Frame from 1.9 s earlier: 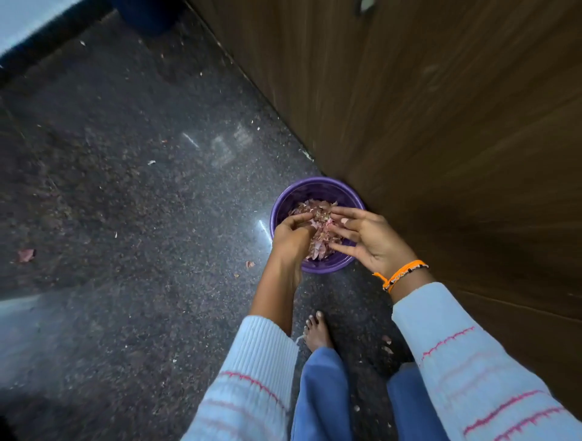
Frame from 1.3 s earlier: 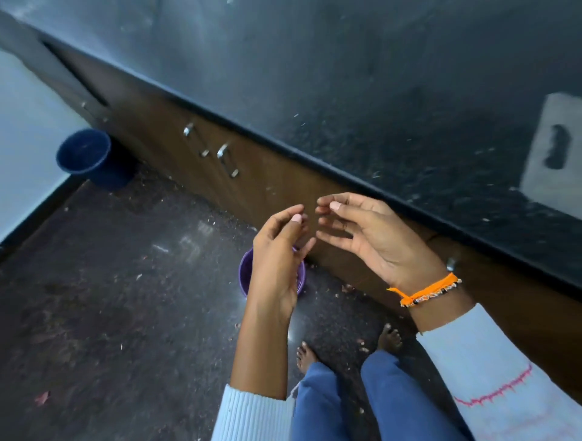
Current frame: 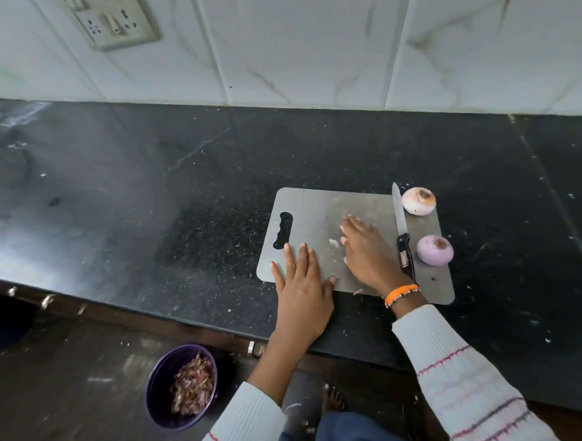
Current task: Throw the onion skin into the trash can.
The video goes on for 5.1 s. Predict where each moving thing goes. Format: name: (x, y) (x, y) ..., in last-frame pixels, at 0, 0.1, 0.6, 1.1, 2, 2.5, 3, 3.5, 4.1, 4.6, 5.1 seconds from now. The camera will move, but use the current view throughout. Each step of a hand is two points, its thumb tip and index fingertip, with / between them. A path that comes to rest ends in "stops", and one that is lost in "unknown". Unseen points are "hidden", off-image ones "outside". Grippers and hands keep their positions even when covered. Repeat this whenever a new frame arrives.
small onion skin scraps: (335, 243) (333, 242) (338, 255) (335, 253) (337, 248) (333, 257) (350, 254) (344, 267) (339, 263) (361, 254) (329, 271)
left hand: (334, 275)/(310, 241) (335, 279)/(321, 244) (314, 278)/(322, 245) (291, 280)/(304, 250) (295, 291)/(306, 253) (298, 287)/(309, 252) (303, 275)/(314, 252) (320, 260)/(328, 254) (325, 261)/(329, 266) (313, 259)/(312, 261) (303, 268)/(307, 268)
right hand: (346, 234)/(344, 213) (344, 249)/(332, 228) (351, 266)/(341, 243) (364, 253)/(336, 247) (347, 260)/(343, 225) (352, 288)/(332, 261) (355, 247)/(343, 248) (346, 264)/(340, 258) (356, 292)/(347, 280) (367, 250)/(362, 250) (339, 264)/(335, 265)

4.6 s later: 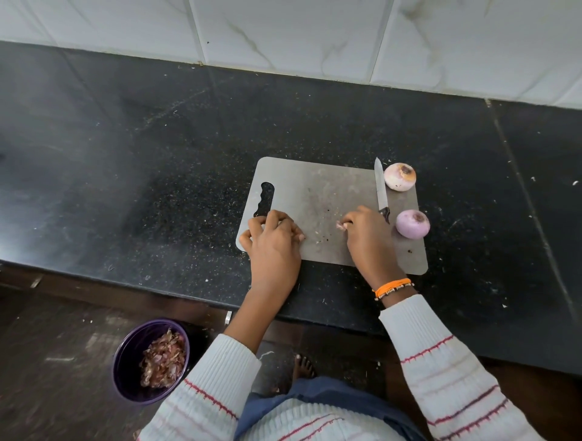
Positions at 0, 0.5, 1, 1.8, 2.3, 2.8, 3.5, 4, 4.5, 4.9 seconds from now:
small onion skin scraps: (343, 225) (313, 241) (318, 233) (314, 226) (143, 280) (93, 365) (134, 353) hidden hidden hidden
left hand: (295, 230)/(294, 232) (284, 238)/(289, 239) (280, 236)/(282, 235) (264, 235)/(269, 238) (137, 294)/(138, 297) (85, 390)/(83, 390) (117, 371)/(117, 378) (85, 361)/(88, 365) (83, 328)/(89, 334) (176, 265)/(180, 276)
right hand: (349, 223)/(343, 223) (321, 236)/(316, 237) (321, 225)/(312, 224) (313, 224)/(311, 221) (152, 280)/(133, 278) (97, 367)/(91, 363) (136, 353)/(133, 352) (102, 357)/(95, 356) (86, 314)/(81, 316) (208, 267)/(202, 269)

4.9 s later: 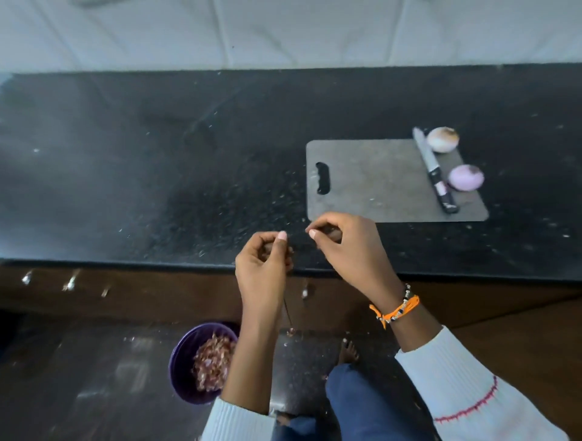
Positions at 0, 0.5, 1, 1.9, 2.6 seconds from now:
pale pinkish-white peeled onion: (443, 139) (443, 139) (445, 137) (384, 164) (384, 166)
purple peeled onion: (466, 177) (466, 177) (466, 177) (466, 177) (475, 167)
left hand: (282, 231)/(289, 239) (391, 175)/(399, 180) (401, 153)/(409, 155) (357, 168)/(374, 150) (382, 177)/(385, 153)
right hand: (311, 229)/(305, 232) (423, 169)/(418, 170) (448, 149)/(443, 125) (381, 171)/(380, 147) (477, 181)/(478, 153)

